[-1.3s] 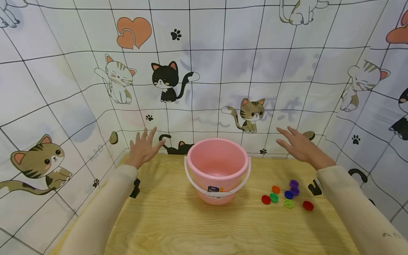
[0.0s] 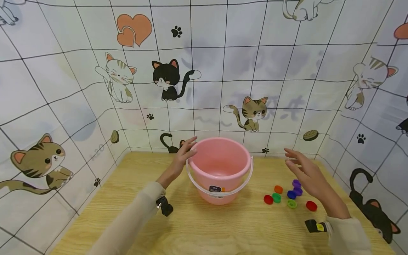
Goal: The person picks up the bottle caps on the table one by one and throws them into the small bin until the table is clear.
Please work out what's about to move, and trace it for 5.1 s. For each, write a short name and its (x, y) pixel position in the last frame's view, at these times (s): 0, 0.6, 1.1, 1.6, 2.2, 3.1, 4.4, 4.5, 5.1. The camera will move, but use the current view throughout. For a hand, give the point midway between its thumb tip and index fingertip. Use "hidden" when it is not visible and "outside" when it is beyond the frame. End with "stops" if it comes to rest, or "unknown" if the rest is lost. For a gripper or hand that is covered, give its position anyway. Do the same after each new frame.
pink plastic bucket: (219, 170) (220, 170) (220, 172) (222, 177) (223, 179) stops
red bottle cap: (311, 206) (311, 206) (311, 206) (311, 206) (310, 205) (310, 199) (297, 178) (296, 178) (287, 175)
left hand: (198, 144) (203, 152) (202, 156) (202, 160) stops
right hand: (288, 156) (296, 162) (301, 175) (311, 193) (312, 205) (311, 201) (297, 180) (296, 180) (287, 178)

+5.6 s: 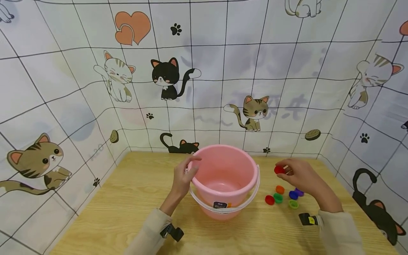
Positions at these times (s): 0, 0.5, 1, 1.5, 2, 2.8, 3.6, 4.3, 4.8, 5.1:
red bottle cap: (279, 170) (271, 163) (265, 158) (259, 153) (251, 149) (236, 145) (228, 145) (224, 147) stops
right hand: (279, 172) (270, 165) (266, 161) (261, 157) (252, 153) (237, 147) (229, 148) (224, 150) stops

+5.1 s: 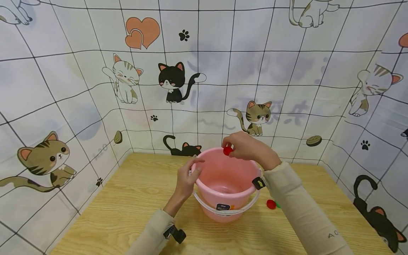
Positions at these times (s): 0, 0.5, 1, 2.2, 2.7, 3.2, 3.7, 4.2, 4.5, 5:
red bottle cap: (228, 151) (228, 152) (227, 152) (225, 191) stops
right hand: (228, 152) (229, 154) (227, 154) (248, 155) (267, 163) (282, 178) (293, 195) (295, 204) (294, 206) (295, 208)

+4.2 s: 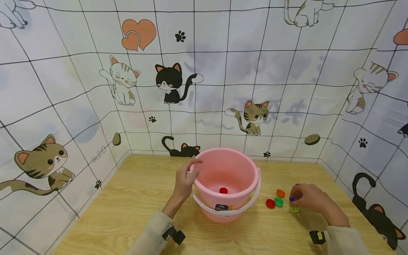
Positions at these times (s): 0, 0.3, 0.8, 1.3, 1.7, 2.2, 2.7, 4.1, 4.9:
lime green bottle cap: (295, 210) (295, 210) (293, 208) (293, 208) (293, 208) (293, 208) (293, 207) (292, 202) (288, 195)

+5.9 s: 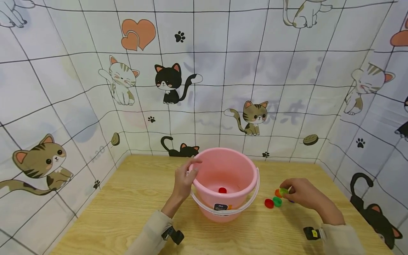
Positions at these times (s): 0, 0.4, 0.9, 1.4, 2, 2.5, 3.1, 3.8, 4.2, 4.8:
lime green bottle cap: (284, 191) (275, 185) (271, 180) (271, 175) (270, 172) (269, 167) (266, 161) (259, 155) (256, 153) (252, 150)
right hand: (283, 194) (275, 187) (270, 183) (269, 179) (269, 175) (268, 170) (265, 164) (259, 158) (256, 155) (252, 153)

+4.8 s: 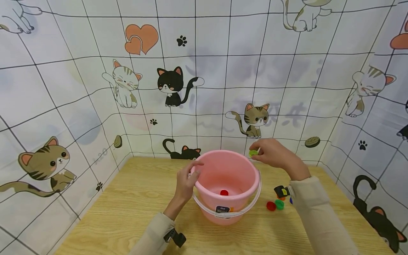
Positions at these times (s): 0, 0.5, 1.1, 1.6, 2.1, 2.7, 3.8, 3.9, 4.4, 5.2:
lime green bottle cap: (253, 152) (246, 150) (238, 147) (234, 146) (231, 146) (227, 149) (226, 149) (225, 149) (225, 162) hidden
right hand: (253, 155) (245, 152) (237, 149) (233, 148) (230, 149) (227, 152) (226, 151) (226, 150) (227, 151) (236, 149)

